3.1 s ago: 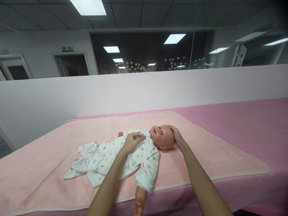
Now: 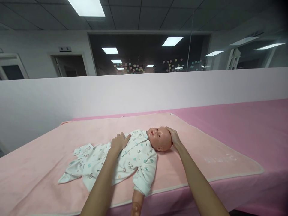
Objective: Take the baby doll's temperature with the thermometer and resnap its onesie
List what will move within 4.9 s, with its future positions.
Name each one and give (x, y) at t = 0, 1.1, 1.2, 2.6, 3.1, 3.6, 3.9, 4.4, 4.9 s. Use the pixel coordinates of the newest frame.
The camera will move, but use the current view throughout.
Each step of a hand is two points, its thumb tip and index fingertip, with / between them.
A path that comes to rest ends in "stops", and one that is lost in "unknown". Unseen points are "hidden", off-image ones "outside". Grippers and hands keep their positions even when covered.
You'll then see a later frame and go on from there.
right hand: (165, 127)/(162, 127) (166, 127)/(163, 127) (166, 127)/(165, 124) (165, 127)/(161, 128) (166, 127)/(170, 121) (166, 127)/(164, 124) (166, 127)/(163, 125) (166, 126)/(168, 122) (166, 127)/(164, 124)

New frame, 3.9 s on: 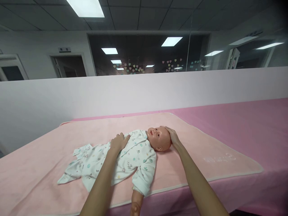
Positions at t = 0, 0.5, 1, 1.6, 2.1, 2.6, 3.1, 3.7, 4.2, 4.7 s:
right hand: (165, 127)/(162, 125) (166, 126)/(167, 122) (165, 127)/(164, 124) (166, 127)/(166, 122) (165, 127)/(162, 128) (165, 127)/(161, 129) (165, 128)/(160, 128) (165, 127)/(162, 130) (165, 127)/(163, 126) (167, 127)/(167, 123)

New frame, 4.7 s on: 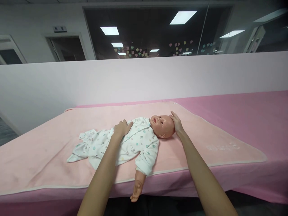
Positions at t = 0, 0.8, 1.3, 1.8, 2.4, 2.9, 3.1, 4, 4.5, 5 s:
right hand: (170, 115)/(170, 111) (170, 115)/(168, 114) (171, 115)/(170, 111) (170, 115)/(167, 118) (169, 115)/(167, 117) (170, 115)/(166, 116) (170, 115)/(168, 114) (170, 115)/(167, 115) (170, 115)/(167, 115) (170, 114)/(168, 117)

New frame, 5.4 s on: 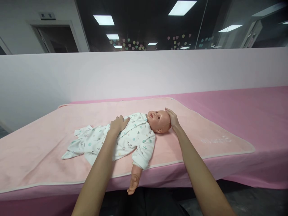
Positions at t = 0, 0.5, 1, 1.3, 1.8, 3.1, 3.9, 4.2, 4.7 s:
left hand: (129, 118)/(123, 120) (129, 118)/(124, 120) (129, 118)/(124, 120) (129, 118)/(124, 120) (129, 118)/(124, 120) (129, 118)/(124, 120) (129, 117)/(126, 118) (143, 120)/(144, 116) (132, 111)/(133, 114)
right hand: (166, 110)/(164, 113) (166, 111)/(164, 111) (166, 110)/(164, 113) (166, 110)/(164, 109) (166, 109)/(163, 111) (166, 111)/(163, 113) (167, 111)/(165, 114) (167, 111)/(165, 114) (140, 120)/(138, 121)

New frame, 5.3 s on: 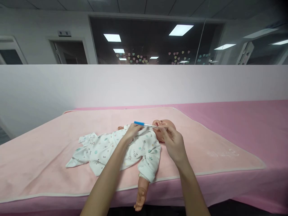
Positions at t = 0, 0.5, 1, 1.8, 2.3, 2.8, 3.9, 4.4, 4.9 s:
thermometer with blue end: (148, 125) (144, 130) (174, 147) (179, 154) stops
left hand: (145, 125)/(145, 129) (151, 132)/(150, 133) (147, 126)/(148, 127) (147, 127)/(145, 124) (148, 130)/(150, 128) (148, 132)/(152, 130) (144, 132)/(147, 125) (144, 132)/(148, 126) (139, 138)/(143, 129)
right hand: (160, 128)/(156, 128) (159, 131)/(155, 129) (184, 151)/(181, 148) (150, 134)/(146, 130) (150, 133)/(147, 129) (150, 131)/(149, 130) (149, 133)/(147, 130) (149, 132)/(147, 129) (152, 131)/(150, 127)

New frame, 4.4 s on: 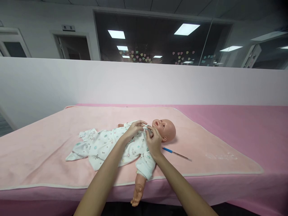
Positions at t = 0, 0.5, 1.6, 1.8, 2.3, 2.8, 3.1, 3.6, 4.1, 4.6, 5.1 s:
left hand: (143, 130)/(147, 124) (138, 136)/(142, 127) (138, 133)/(142, 128) (139, 134)/(141, 126) (139, 133)/(140, 126) (139, 133)/(140, 124) (139, 134)/(139, 124) (138, 133)/(137, 133) (139, 133)/(138, 134) (139, 133)/(138, 133) (138, 133)/(141, 130)
right hand: (148, 130)/(147, 128) (151, 130)/(150, 126) (141, 131)/(137, 129) (142, 131)/(138, 130) (142, 130)/(138, 129) stops

